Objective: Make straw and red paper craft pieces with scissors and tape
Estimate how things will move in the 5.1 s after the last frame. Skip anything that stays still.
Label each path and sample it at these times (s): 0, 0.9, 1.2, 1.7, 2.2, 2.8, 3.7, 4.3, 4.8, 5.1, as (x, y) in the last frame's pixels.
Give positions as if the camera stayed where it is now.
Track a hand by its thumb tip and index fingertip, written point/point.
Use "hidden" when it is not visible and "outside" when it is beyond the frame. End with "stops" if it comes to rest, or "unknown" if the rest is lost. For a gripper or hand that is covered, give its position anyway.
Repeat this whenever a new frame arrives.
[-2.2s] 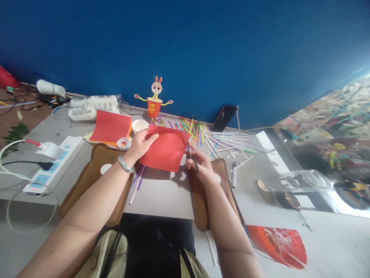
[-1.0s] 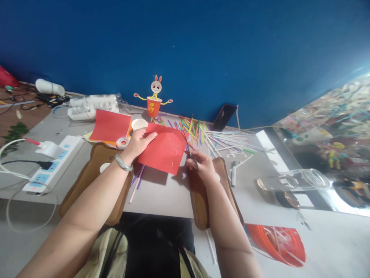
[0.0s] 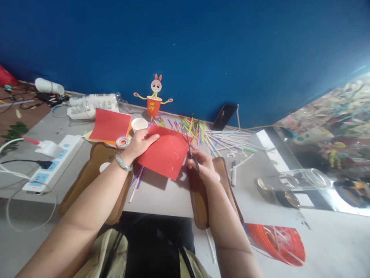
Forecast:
red paper sheet with drawn outlines: (165, 153) (163, 152) (163, 152) (162, 155) (162, 156) (160, 157) (159, 159) (166, 171) (180, 146) (178, 140)
scissors: (191, 154) (190, 154) (190, 155) (191, 156) (192, 159) (191, 160) (193, 161) (190, 150) (207, 149) (207, 145)
left hand: (159, 135)/(155, 140) (158, 135)/(156, 137) (158, 134)/(157, 135) (160, 137)/(160, 138) (160, 138)/(160, 138) (159, 139)/(158, 140) (160, 141)/(161, 142) (170, 149)/(171, 152) (179, 183)/(185, 171) (183, 161)/(182, 161)
right hand: (187, 160)/(188, 155) (187, 161)/(186, 155) (187, 162)/(186, 156) (188, 165)/(188, 157) (189, 167)/(188, 159) (190, 169)/(189, 162) (192, 170)/(191, 160) (181, 161)/(185, 155) (197, 147)/(203, 147) (193, 148)/(200, 147)

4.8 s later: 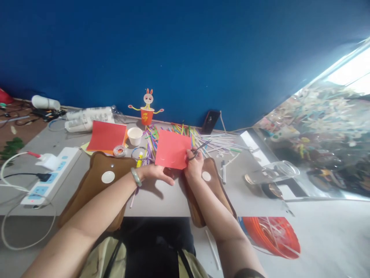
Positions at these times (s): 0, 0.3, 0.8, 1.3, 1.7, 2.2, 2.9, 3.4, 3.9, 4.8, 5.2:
red paper sheet with drawn outlines: (173, 150) (171, 144) (160, 135) (157, 132) (158, 133) (159, 134) (158, 134) (159, 133) (159, 131) (160, 128) (162, 129)
scissors: (197, 151) (197, 148) (187, 148) (172, 156) stops
left hand: (174, 183)/(180, 172) (177, 163)/(176, 164) (165, 148)/(165, 152) (162, 146)/(163, 151) (164, 146)/(164, 151) (164, 147)/(164, 151) (163, 147)/(164, 150) (163, 146)/(163, 149) stops
right hand: (188, 149)/(193, 149) (185, 151)/(191, 149) (179, 153)/(183, 150) (167, 162)/(170, 160) (168, 162)/(170, 159) (168, 161)/(170, 159) (169, 162)/(171, 159) stops

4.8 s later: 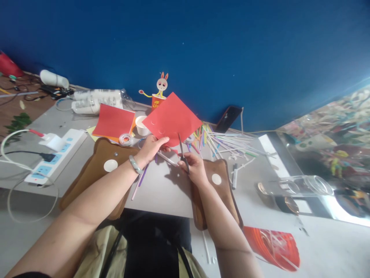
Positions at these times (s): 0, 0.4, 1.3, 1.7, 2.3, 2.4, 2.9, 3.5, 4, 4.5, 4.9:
red paper sheet with drawn outlines: (172, 120) (174, 121) (177, 123) (177, 125) (177, 125) (178, 126) (179, 128) (182, 128) (181, 128) (183, 130) (185, 130)
left hand: (171, 137)/(171, 140) (171, 138)/(171, 141) (171, 139)/(172, 141) (170, 137)/(171, 140) (176, 143)/(174, 146) (176, 144)/(174, 146) (175, 144)/(174, 146) (174, 142)/(172, 145) (175, 143)/(173, 147) stops

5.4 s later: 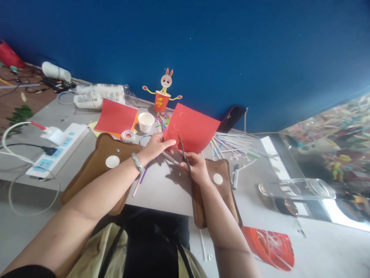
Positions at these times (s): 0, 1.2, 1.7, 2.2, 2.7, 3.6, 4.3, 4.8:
red paper sheet with drawn outlines: (191, 129) (193, 131) (191, 131) (195, 135) (195, 136) (195, 137) (194, 139) (191, 140)
left hand: (177, 141)/(174, 144) (177, 143)/(174, 146) (177, 141)/(174, 146) (179, 143)/(174, 150) (179, 144)/(175, 152) (178, 144)/(173, 152) (177, 143)/(172, 148) (176, 141)/(172, 147)

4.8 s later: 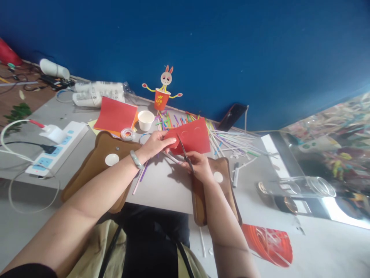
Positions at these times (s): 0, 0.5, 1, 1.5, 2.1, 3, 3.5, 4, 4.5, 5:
red paper sheet with drawn outlines: (191, 137) (191, 142) (191, 142) (190, 143) (190, 144) (190, 145) (190, 145) (189, 147) stops

